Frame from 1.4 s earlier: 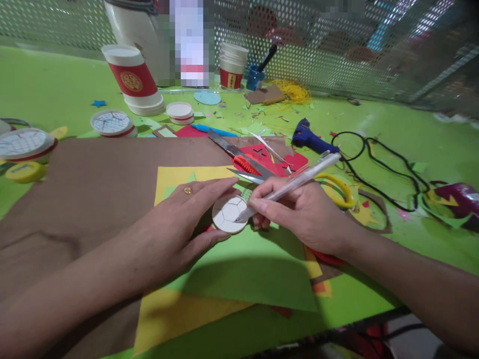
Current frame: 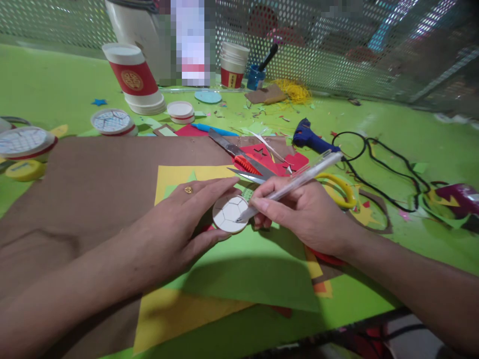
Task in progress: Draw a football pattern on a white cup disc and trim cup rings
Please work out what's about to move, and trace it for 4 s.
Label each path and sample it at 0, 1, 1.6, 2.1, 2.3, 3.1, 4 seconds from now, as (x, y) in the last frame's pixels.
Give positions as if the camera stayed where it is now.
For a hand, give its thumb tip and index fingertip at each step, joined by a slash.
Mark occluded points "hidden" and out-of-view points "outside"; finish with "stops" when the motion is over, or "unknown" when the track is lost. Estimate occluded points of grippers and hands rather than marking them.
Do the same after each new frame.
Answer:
right hand: (250, 206)/(253, 212) (250, 206)/(254, 212) (250, 205)/(253, 211) (250, 208)/(253, 216) (250, 207)/(253, 215) (250, 208)/(254, 214) (257, 184)/(261, 201)

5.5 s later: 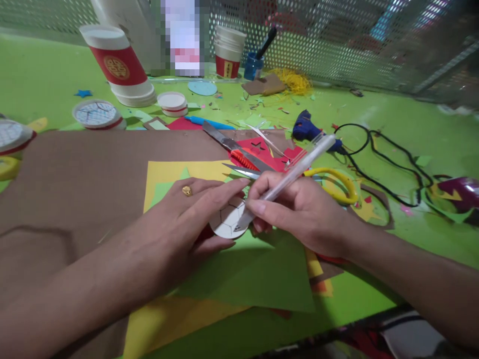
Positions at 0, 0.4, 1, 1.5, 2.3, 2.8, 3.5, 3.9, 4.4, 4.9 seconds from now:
white cup disc with football pattern and red rim: (229, 217) (228, 219) (228, 218) (228, 218) (228, 217) (221, 211) (214, 212) (215, 223) (215, 222) (223, 215)
translucent white pen: (285, 182) (286, 185) (285, 189) (287, 187) (289, 183) (328, 166) (284, 226) (280, 241) (283, 226) (286, 206)
left hand: (232, 231)/(253, 189) (232, 231)/(250, 188) (233, 232)/(248, 189) (234, 235)/(250, 189) (232, 234)/(249, 189) (219, 224)/(238, 171) (223, 229)/(205, 131) (235, 245)/(211, 142) (237, 246)/(220, 185) (229, 233)/(218, 195)
right hand: (245, 208)/(254, 213) (243, 214)/(252, 215) (242, 224)/(251, 220) (245, 217)/(252, 219) (247, 209)/(256, 213) (282, 162)/(266, 170) (230, 244)/(230, 194) (220, 271)/(220, 200) (230, 274)/(223, 202) (243, 232)/(230, 195)

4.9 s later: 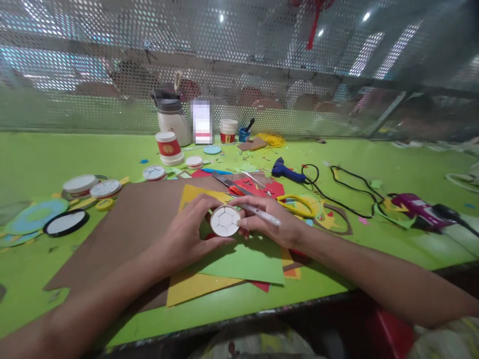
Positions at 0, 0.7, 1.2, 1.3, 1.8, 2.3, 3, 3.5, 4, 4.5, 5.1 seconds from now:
translucent white pen: (259, 212) (261, 205) (268, 189) (271, 180) (275, 193) (260, 215) (267, 187) (268, 188) (268, 189) (272, 196) (272, 205)
left hand: (229, 234)/(223, 211) (226, 233)/(220, 214) (228, 246)/(219, 215) (228, 244)/(220, 216) (226, 235)/(223, 220) (230, 243)/(223, 216) (233, 249)/(220, 218) (230, 244)/(222, 221) (228, 241)/(228, 218) (230, 246)/(222, 218) (226, 242)/(226, 217)
right hand: (234, 225)/(229, 210) (257, 200)/(237, 196) (258, 188)/(247, 175) (261, 183)/(254, 167) (259, 186)/(248, 176) (247, 208)/(235, 204) (249, 189)/(256, 207) (249, 191)/(252, 204) (250, 195)/(250, 202) (250, 203)/(250, 206) (248, 206)/(247, 210)

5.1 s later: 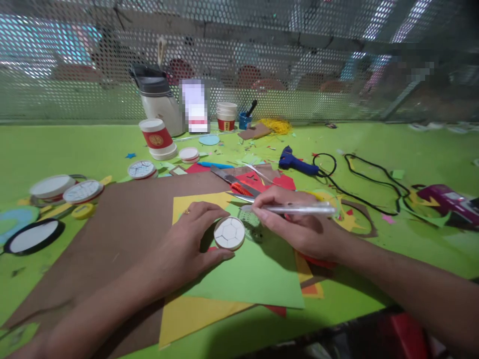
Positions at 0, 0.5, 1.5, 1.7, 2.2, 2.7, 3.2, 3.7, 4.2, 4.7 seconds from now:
white cup disc with football pattern and red rim: (229, 233) (231, 234) (234, 227) (233, 226) (234, 213) (224, 221) (216, 216) (221, 223) (217, 224) (213, 220)
translucent white pen: (287, 210) (281, 223) (284, 219) (280, 217) (281, 220) (264, 237) (282, 174) (256, 173) (252, 184) (252, 184)
large red-handled scissors: (283, 218) (283, 218) (283, 218) (283, 218) (283, 218) (283, 218) (283, 218) (283, 218) (282, 215) (307, 217)
left hand: (230, 251)/(228, 220) (231, 243)/(230, 222) (234, 241)/(237, 216) (233, 240)/(236, 211) (226, 238)/(220, 198) (220, 235)/(214, 196) (228, 226)/(214, 204) (231, 233)/(223, 209) (225, 234)/(217, 209) (224, 229)/(214, 204)
right hand: (256, 213)/(255, 218) (250, 216)/(240, 214) (244, 234)/(247, 215) (242, 238)/(247, 222) (242, 231)/(250, 216) (219, 249)/(234, 229) (276, 173)/(261, 171) (266, 170)/(247, 168) (310, 234)/(279, 204) (308, 219)/(291, 206)

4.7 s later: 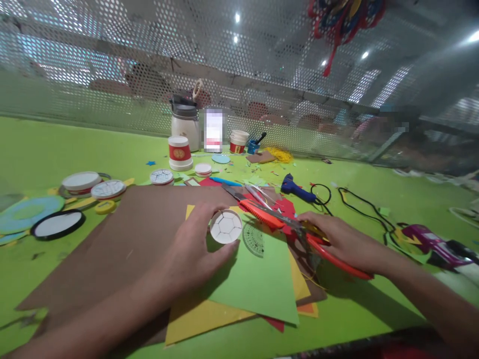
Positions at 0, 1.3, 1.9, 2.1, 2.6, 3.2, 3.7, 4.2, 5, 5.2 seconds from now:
white cup disc with football pattern and red rim: (226, 227) (223, 206) (220, 215) (221, 221) (223, 225) stops
large red-handled scissors: (307, 237) (308, 252) (314, 257) (319, 263) (317, 263) (314, 264) stops
left hand: (235, 236)/(227, 213) (224, 208)/(231, 202) (231, 232)/(229, 192) (229, 240)/(233, 193) (232, 245)/(235, 198) (231, 246)/(236, 199) (233, 243)/(238, 200) (235, 238)/(241, 197) (231, 246)/(238, 202) (233, 244)/(240, 200)
right hand: (307, 239)/(293, 226) (301, 282)/(292, 264) (318, 295)/(292, 265) (330, 309)/(292, 264) (326, 320)/(295, 268) (329, 322)/(292, 265) (329, 320)/(297, 274) (325, 319)/(300, 278) (322, 317)/(293, 271) (324, 310)/(292, 270)

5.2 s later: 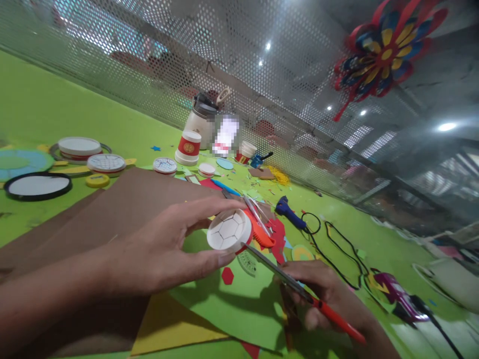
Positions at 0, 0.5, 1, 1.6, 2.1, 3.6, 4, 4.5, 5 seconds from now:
right hand: (311, 343)/(278, 294) (312, 345)/(279, 298) (303, 349)/(285, 304) (305, 341)/(280, 297) (283, 311)/(279, 295) (287, 304)/(291, 305) (287, 305)/(287, 305) (292, 304)/(287, 306) (288, 301)/(285, 301)

